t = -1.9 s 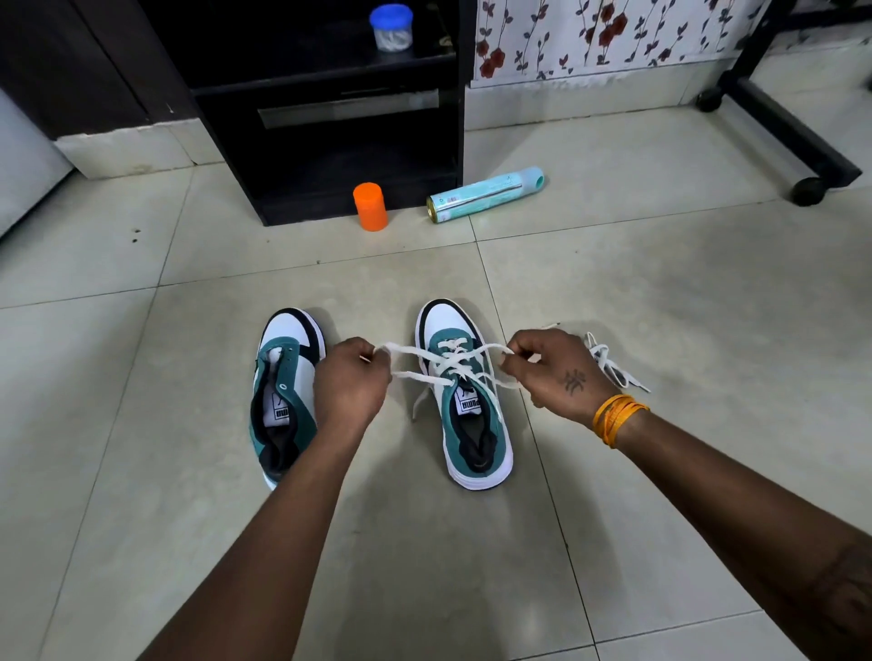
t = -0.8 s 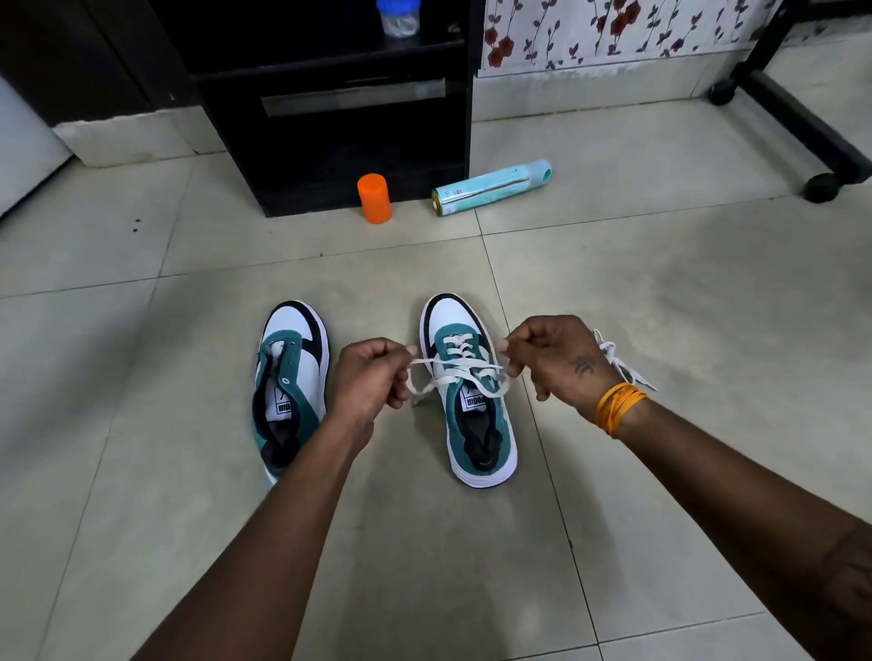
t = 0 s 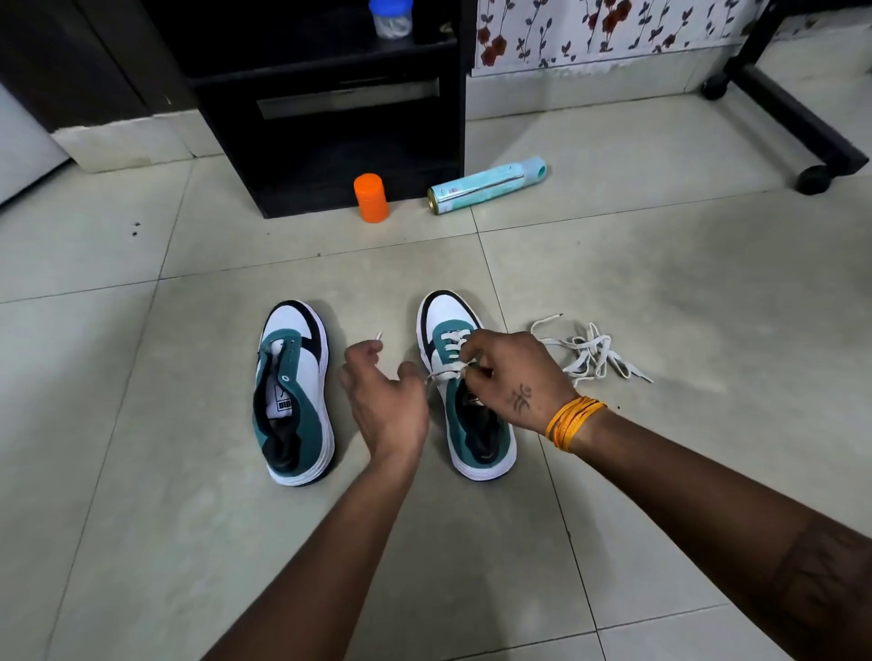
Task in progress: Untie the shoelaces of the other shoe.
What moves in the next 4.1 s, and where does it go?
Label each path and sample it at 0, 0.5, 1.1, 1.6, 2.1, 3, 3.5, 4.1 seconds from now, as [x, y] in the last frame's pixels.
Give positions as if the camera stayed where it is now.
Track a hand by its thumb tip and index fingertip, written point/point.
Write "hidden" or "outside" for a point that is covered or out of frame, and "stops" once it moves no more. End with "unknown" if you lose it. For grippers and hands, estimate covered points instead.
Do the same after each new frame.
white shoelace: [450, 360] [448, 363] [461, 356] [462, 354] [462, 354] [467, 355] [456, 355] [453, 361]
left hand: [404, 366]/[380, 348] [452, 406]/[444, 402] [467, 388]/[443, 395] [453, 388]/[432, 390] [443, 382]/[427, 399] [446, 369]/[463, 336] [417, 358]/[431, 332] [392, 368]/[398, 352]
right hand: [471, 368]/[462, 358] [471, 377]/[473, 360] [539, 364]/[545, 368] [471, 399]/[511, 395] [495, 374]/[520, 400] [484, 382]/[506, 394] stops

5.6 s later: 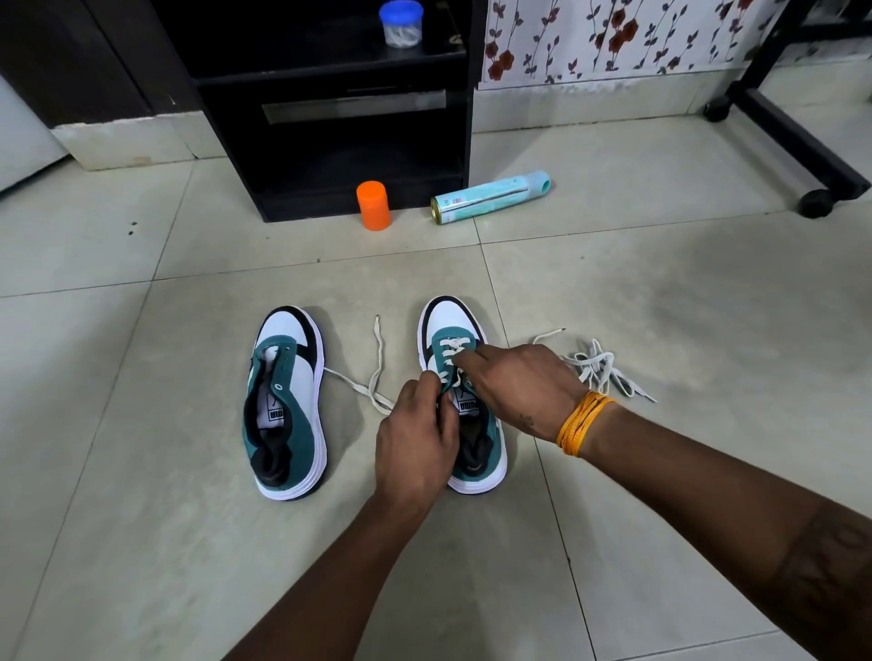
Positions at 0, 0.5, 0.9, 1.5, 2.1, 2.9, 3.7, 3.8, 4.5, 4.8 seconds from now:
white shoelace: [451, 357] [455, 357] [468, 363] [464, 364] [457, 363] [460, 359] [465, 357] [465, 357] [458, 357] [480, 362]
left hand: [444, 398]/[436, 404] [447, 397]/[440, 404] [447, 397]/[440, 404] [445, 397]/[439, 405] [447, 395]/[436, 406] [446, 396]/[434, 405] [437, 391]/[427, 411] [453, 379]/[439, 397] [413, 357]/[419, 358] [444, 379]/[478, 342]
right hand: [484, 380]/[475, 368] [499, 387]/[477, 359] [530, 353]/[517, 341] [527, 364]/[520, 340] [472, 380]/[479, 378] [533, 346]/[537, 333] [504, 381]/[518, 398] [497, 384]/[514, 399] [494, 388]/[510, 397] [491, 391]/[505, 396]

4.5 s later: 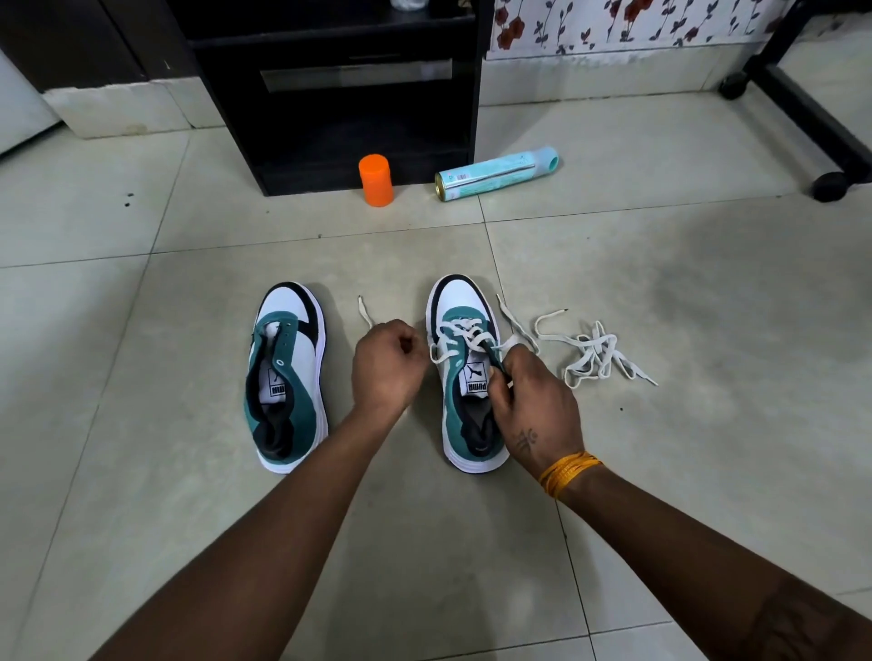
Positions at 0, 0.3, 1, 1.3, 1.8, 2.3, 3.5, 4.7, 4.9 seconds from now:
white shoelace: [461, 337] [483, 342] [467, 338] [455, 339] [466, 338] [465, 339] [450, 335] [455, 335] [467, 336]
left hand: [415, 336]/[421, 337] [446, 358]/[481, 321] [434, 338]/[442, 334] [401, 341]/[418, 309] [443, 347]/[455, 333] [439, 349]/[452, 326] [449, 374]/[441, 377] stops
right hand: [496, 368]/[512, 377] [493, 371]/[507, 376] [493, 369]/[510, 378] [493, 371]/[511, 379] [493, 371]/[511, 379] [492, 371]/[509, 377] [477, 342]/[474, 335] [478, 331]/[481, 334] [514, 306]/[511, 307]

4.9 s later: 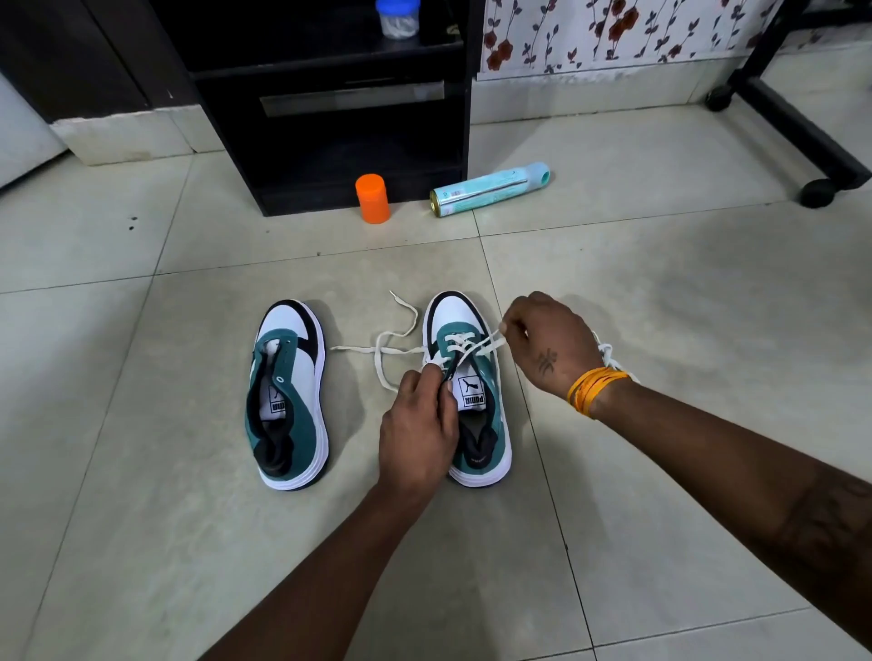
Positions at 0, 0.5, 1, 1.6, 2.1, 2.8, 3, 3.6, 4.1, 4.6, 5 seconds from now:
white shoelace: [463, 349] [462, 349] [460, 348] [452, 349] [453, 347] [458, 346] [468, 344] [486, 344] [464, 340] [465, 338] [472, 341]
left hand: [446, 384]/[440, 386] [445, 384]/[439, 387] [446, 384]/[440, 386] [447, 385]/[440, 389] [449, 385]/[443, 390] [449, 385]/[443, 389] [451, 385]/[443, 390] [449, 349]/[452, 344] [450, 345]/[455, 335] [451, 330]/[451, 332] [447, 336]/[443, 339]
right hand: [508, 318]/[506, 319] [505, 334]/[510, 328] [496, 337]/[499, 327] [482, 359]/[465, 340] [490, 360]/[472, 339] [488, 348]/[485, 336] [545, 316]/[554, 307] [486, 389]/[492, 375] [491, 386]/[494, 372] stops

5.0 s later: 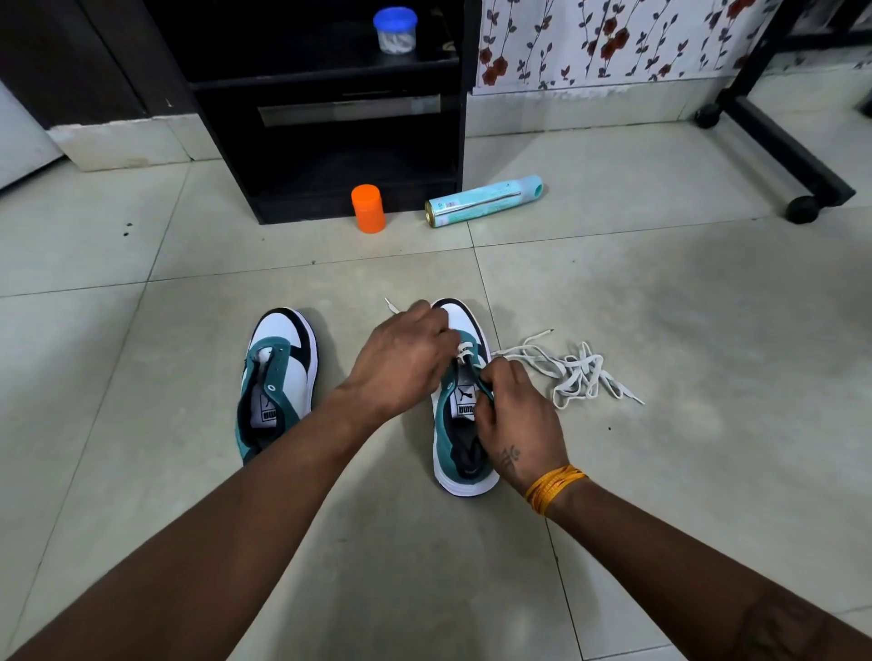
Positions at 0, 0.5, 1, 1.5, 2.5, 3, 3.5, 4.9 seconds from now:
white shoelace: [465, 350] [466, 349] [460, 352] [458, 353] [455, 353] [453, 354] [420, 372] [431, 355]
left hand: [439, 346]/[436, 349] [439, 349]/[439, 351] [417, 366]/[430, 361] [421, 351]/[432, 345] [423, 355]/[421, 354] [427, 357]/[434, 352] [358, 361]/[351, 347] [436, 388]/[426, 394]
right hand: [486, 396]/[487, 381] [487, 395]/[489, 382] [485, 393]/[488, 382] [486, 394]/[487, 386] [483, 394]/[487, 383] [484, 394]/[488, 385] [481, 397]/[486, 387] [482, 363]/[470, 352]

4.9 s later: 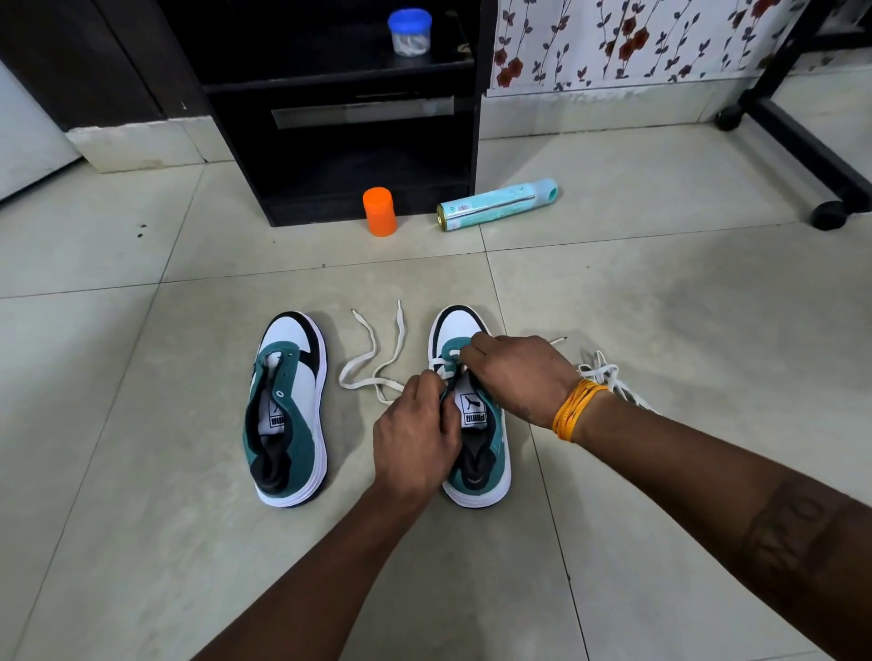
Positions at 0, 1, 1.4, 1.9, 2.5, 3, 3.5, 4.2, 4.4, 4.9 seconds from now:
white shoelace: [441, 363] [457, 356] [466, 359] [469, 356] [471, 357] [470, 358] [464, 357] [468, 356] [458, 353] [463, 349]
left hand: [446, 398]/[435, 403] [444, 397]/[435, 402] [447, 398]/[438, 402] [446, 398]/[438, 402] [447, 398]/[438, 400] [444, 399]/[436, 403] [430, 350]/[419, 378] [445, 350]/[453, 353] [446, 336]/[450, 339] [447, 330]/[450, 343]
right hand: [493, 372]/[481, 360] [499, 365]/[481, 333] [534, 326]/[532, 326] [514, 334]/[516, 324] [533, 334]/[541, 329] [547, 332]/[559, 330] [465, 404]/[492, 386] [488, 392]/[496, 387] stops

